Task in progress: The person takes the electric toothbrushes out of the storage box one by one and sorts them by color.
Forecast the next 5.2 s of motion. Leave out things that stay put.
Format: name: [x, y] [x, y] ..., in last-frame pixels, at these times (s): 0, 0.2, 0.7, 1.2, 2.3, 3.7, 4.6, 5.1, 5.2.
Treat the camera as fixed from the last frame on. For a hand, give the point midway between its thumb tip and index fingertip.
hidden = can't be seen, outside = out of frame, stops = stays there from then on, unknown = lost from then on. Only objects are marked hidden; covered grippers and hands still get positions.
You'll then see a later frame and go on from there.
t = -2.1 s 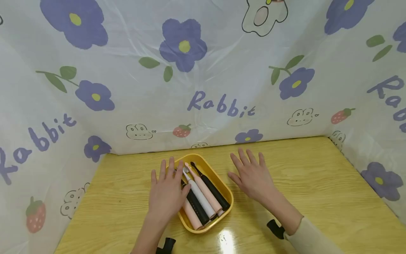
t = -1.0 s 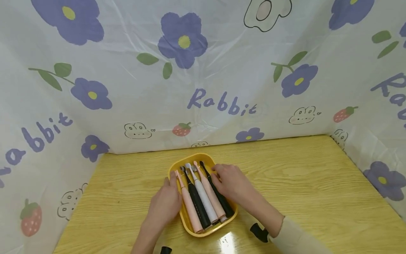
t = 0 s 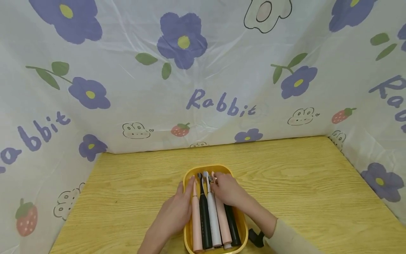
pink electric toothbrush: [221, 212] [220, 210] [217, 211] [218, 211] [264, 154] [250, 153] stops
right hand: [206, 181] [205, 180] [201, 190] [205, 205] [252, 151] [239, 151] [258, 137] [217, 166] [212, 174]

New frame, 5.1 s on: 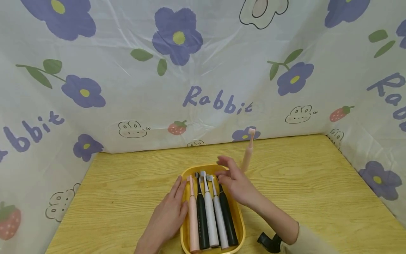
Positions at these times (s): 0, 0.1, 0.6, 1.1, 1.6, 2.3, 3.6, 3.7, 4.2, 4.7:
white electric toothbrush: [210, 210] [210, 210] [208, 207] [209, 208] [205, 209] [204, 210] [273, 159] [276, 158] [288, 147] [290, 146]
right hand: [213, 164] [209, 172] [201, 180] [198, 183] [194, 193] [195, 213] [262, 157] [265, 155] [278, 145] [279, 145]

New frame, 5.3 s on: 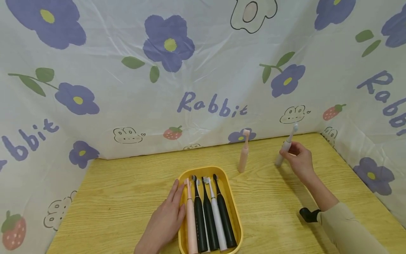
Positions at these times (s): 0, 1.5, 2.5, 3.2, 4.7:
black electric toothbrush: [199, 214] [199, 214] [201, 212] [206, 210] [299, 166]
right hand: [276, 147] [203, 181] [194, 182] [194, 203] [287, 160]

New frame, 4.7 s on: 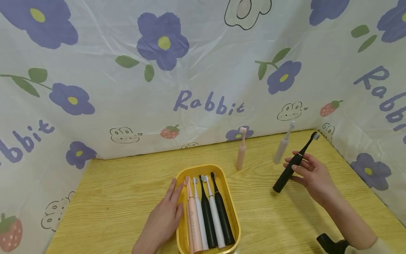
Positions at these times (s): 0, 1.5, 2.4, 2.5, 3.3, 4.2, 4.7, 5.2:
black electric toothbrush: [294, 164] [321, 145] stops
pink electric toothbrush: [193, 214] [193, 214] [193, 214] [193, 214] [193, 214] [192, 215] [196, 212] [230, 171]
right hand: [284, 158] [311, 139] [287, 139] [263, 148] [199, 189] [181, 198] [188, 203] [222, 168]

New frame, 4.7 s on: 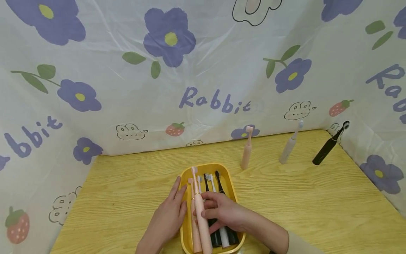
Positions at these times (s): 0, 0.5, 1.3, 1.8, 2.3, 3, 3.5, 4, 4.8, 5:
pink electric toothbrush: [200, 211] [235, 172] [260, 162] [256, 161] stops
right hand: [192, 202] [227, 168] [252, 160] [247, 160] [245, 158] [249, 158] [243, 163] [213, 179] [204, 184] [202, 184]

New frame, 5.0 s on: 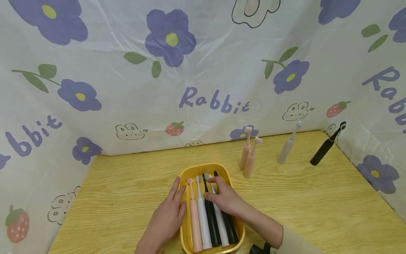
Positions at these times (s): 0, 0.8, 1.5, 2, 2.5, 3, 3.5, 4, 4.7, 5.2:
black electric toothbrush: [228, 221] [221, 208] [220, 206] [219, 206] [228, 204] [243, 186] [256, 184] [270, 182] [290, 178] [306, 167]
right hand: [201, 183] [205, 183] [198, 197] [199, 202] [206, 200] [221, 182] [234, 175] [251, 172] [276, 166] [292, 158]

